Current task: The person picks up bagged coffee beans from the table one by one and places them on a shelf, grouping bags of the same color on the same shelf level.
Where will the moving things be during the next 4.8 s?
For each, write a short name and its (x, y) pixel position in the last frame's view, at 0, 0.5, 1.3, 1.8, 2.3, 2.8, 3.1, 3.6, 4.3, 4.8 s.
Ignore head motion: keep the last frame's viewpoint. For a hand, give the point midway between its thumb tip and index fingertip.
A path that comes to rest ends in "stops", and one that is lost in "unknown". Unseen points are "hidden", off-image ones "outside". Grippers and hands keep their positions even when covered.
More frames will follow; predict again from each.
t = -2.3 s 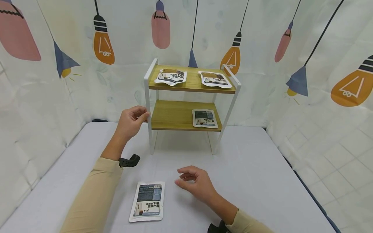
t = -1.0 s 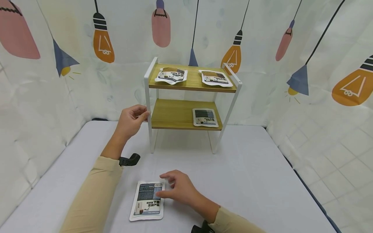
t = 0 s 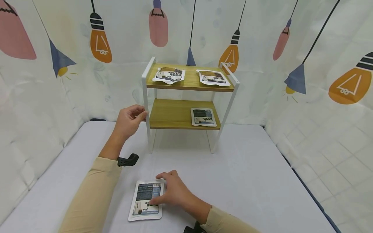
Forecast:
white coffee bag with dark blue label: (147, 200) (147, 200) (147, 200) (147, 200) (147, 200) (147, 198) (149, 195) (154, 187) (160, 173) (164, 163)
right hand: (145, 193) (142, 195) (141, 199) (139, 200) (139, 200) (141, 196) (143, 193) (148, 184) (156, 170) (160, 160)

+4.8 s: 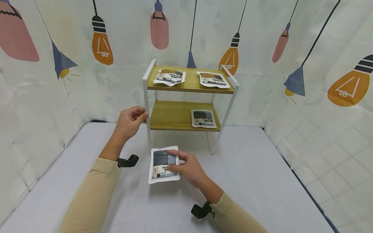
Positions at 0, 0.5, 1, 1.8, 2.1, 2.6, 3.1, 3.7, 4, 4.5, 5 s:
white coffee bag with dark blue label: (164, 164) (167, 157) (168, 150) (168, 142) (168, 139) (168, 137) (168, 134) (168, 133) (167, 133) (168, 130) (168, 128)
right hand: (161, 161) (164, 154) (165, 147) (166, 138) (166, 137) (166, 135) (164, 134) (163, 136) (163, 136) (163, 135) (163, 133)

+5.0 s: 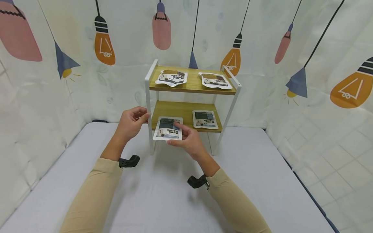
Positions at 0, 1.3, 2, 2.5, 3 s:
white coffee bag with dark blue label: (169, 128) (169, 121) (170, 120) stops
right hand: (164, 133) (164, 129) (165, 126) stops

